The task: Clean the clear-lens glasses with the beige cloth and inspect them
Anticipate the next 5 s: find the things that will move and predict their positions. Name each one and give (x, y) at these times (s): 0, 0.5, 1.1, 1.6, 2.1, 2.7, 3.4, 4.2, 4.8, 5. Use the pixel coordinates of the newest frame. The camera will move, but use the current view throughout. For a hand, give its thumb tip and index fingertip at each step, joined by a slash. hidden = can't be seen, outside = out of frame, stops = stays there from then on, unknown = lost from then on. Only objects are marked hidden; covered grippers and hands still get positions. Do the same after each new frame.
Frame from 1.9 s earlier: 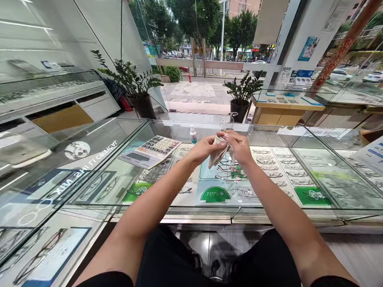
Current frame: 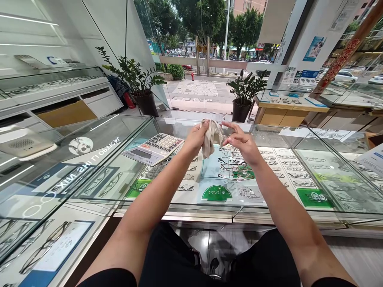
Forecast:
thin-framed clear-lens glasses: (218, 132) (219, 130) (219, 131) (219, 130) (220, 129) (221, 129) (222, 130) (221, 131) (229, 126) (230, 128)
beige cleaning cloth: (212, 136) (213, 137) (216, 136) (216, 140) (216, 140) (217, 139) (217, 141) (215, 141) (209, 133) (199, 131)
left hand: (213, 116)/(215, 127) (214, 119)/(217, 132) (216, 123)/(219, 134) (222, 130)/(220, 135) (223, 127)/(220, 136) (226, 137)/(220, 134) (224, 130)/(222, 131) (229, 136)/(222, 133) (204, 112)/(203, 126) (209, 115)/(204, 125)
right hand: (226, 138)/(222, 145) (222, 138)/(220, 143) (224, 136)/(221, 143) (225, 136)/(222, 144) (223, 137)/(223, 146) (224, 137)/(223, 145) (224, 137)/(223, 146) (221, 139)/(221, 148) (232, 130)/(229, 138) (239, 126)/(235, 134)

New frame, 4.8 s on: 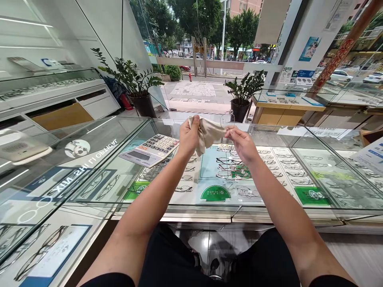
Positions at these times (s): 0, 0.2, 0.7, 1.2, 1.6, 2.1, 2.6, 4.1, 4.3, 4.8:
thin-framed clear-lens glasses: (226, 126) (227, 128) (225, 132) (224, 135) (224, 131) (225, 88) (233, 77) (228, 84) stops
beige cleaning cloth: (206, 133) (196, 132) (203, 136) (203, 137) (203, 137) (194, 102) (197, 90) (191, 94) stops
left hand: (201, 113)/(201, 126) (206, 116)/(201, 126) (218, 129)/(214, 122) (228, 145)/(221, 126) (223, 139)/(213, 120) (223, 100)/(201, 78) (227, 89)/(211, 69) (217, 96)/(207, 78) (216, 94)/(206, 81) (215, 95)/(205, 81)
right hand: (229, 130)/(226, 138) (235, 126)/(233, 134) (231, 131)/(231, 142) (230, 137)/(231, 147) (240, 130)/(235, 124) (236, 106)/(248, 79) (248, 90)/(260, 69) (241, 95)/(249, 75) (239, 96)/(247, 79) (240, 98)/(246, 84)

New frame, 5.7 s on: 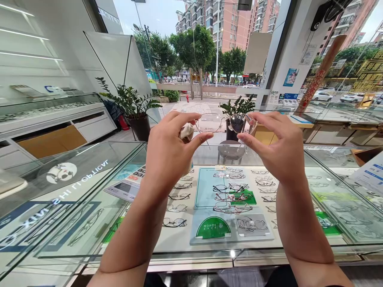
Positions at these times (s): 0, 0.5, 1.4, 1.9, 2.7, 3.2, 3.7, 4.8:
thin-framed clear-lens glasses: (224, 124) (225, 113) (221, 112) (223, 113) (225, 116) (223, 116) (221, 116) (225, 130)
beige cleaning cloth: (187, 132) (189, 129) (190, 132) (193, 132) (197, 134) (197, 134) (198, 134) (204, 134)
left hand: (211, 133)/(202, 118) (213, 124)/(203, 105) (215, 123)/(193, 99) (216, 122)/(200, 102) (219, 123)/(202, 102) (221, 123)/(203, 101) (221, 127)/(201, 105) (221, 129)/(217, 126)
right hand: (237, 133)/(243, 118) (241, 126)/(250, 100) (238, 127)/(251, 97) (259, 116)/(249, 109) (260, 116)/(253, 106) (257, 118)/(251, 103) (254, 117)/(249, 113) (234, 129)/(238, 131)

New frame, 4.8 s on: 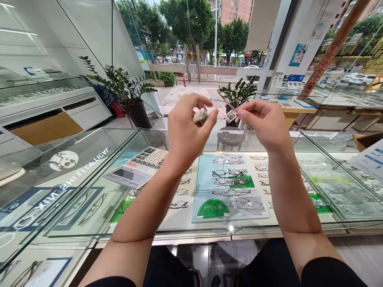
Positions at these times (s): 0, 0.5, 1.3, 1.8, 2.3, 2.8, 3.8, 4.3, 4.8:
thin-framed clear-lens glasses: (224, 112) (223, 106) (237, 131) (234, 140) (233, 140) (232, 137) (221, 102) (224, 101) (229, 108)
beige cleaning cloth: (200, 116) (209, 128) (223, 140) (228, 159) (228, 161) (226, 158) (203, 132) stops
left hand: (219, 111)/(215, 107) (234, 113)/(224, 123) (225, 139)/(224, 143) (225, 162)/(223, 165) (226, 164)/(224, 165) (226, 158)/(223, 160) (222, 104)/(217, 113) (227, 105)/(222, 114) (223, 116)/(222, 122)
right hand: (234, 110)/(238, 114) (223, 115)/(225, 120) (235, 110)/(245, 120) (234, 114)/(261, 127) (229, 116)/(256, 128) (230, 114)/(258, 127) (223, 113)/(225, 119) (229, 112)/(234, 119) (274, 89)/(270, 94)

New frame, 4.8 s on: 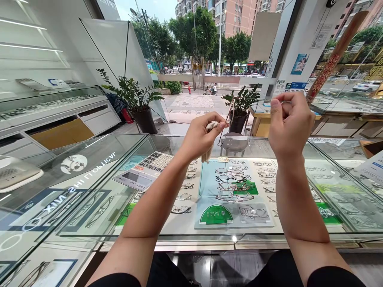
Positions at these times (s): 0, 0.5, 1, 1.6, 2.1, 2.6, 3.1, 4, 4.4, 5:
thin-framed clear-lens glasses: (232, 116) (228, 113) (229, 117) (218, 115) (213, 111) (224, 120) (234, 140) (237, 143) (230, 145) (211, 165)
beige cleaning cloth: (209, 140) hidden hidden (210, 132) hidden hidden (198, 174) (192, 193) stops
small spray bottle: hidden hidden hidden hidden hidden hidden hidden (193, 149) (193, 149) (202, 163)
left hand: (227, 123)/(225, 129) (226, 120)/(223, 126) (230, 121)/(225, 128) (219, 112)/(215, 119) (213, 107)/(211, 114) (229, 120)/(222, 124) (212, 151)/(207, 150) (198, 152)/(191, 145) (200, 145)/(199, 150) (202, 146)/(204, 167)
right hand: (274, 99)/(271, 102) (271, 99)/(268, 101) (237, 119)/(230, 118) (241, 125)/(237, 125) (234, 138)/(233, 137) (215, 136)/(211, 124) (227, 149)/(223, 142) (228, 152)/(226, 146) (225, 155)/(221, 150) (213, 171)/(207, 172)

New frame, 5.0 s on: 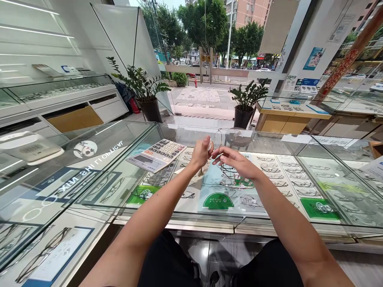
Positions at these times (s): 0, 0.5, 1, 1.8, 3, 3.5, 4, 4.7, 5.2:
thin-framed clear-lens glasses: (217, 151) (216, 147) (226, 139) (232, 138) (232, 143) (233, 143) (234, 140) (231, 139) (230, 138)
beige cleaning cloth: (200, 171) (200, 171) (200, 171) (200, 171) (200, 171) (206, 165) (214, 157) (219, 163) (221, 164)
small spray bottle: (209, 147) (209, 148) (215, 150) (193, 136) (198, 138) stops
left hand: (210, 132)/(210, 154) (211, 135)/(208, 154) (221, 141)/(211, 158) (198, 137)/(197, 137) (210, 145)/(208, 144) (208, 151)/(206, 153) (216, 138)/(215, 143) (224, 151)/(222, 152) (223, 149)/(223, 154)
right hand: (219, 156)/(213, 158) (219, 159)/(212, 160) (226, 147)/(218, 144) (228, 145)/(222, 142) (228, 144)/(222, 141) (228, 144)/(222, 142) (229, 142)/(223, 139) (225, 146)/(219, 142) (227, 147)/(221, 143)

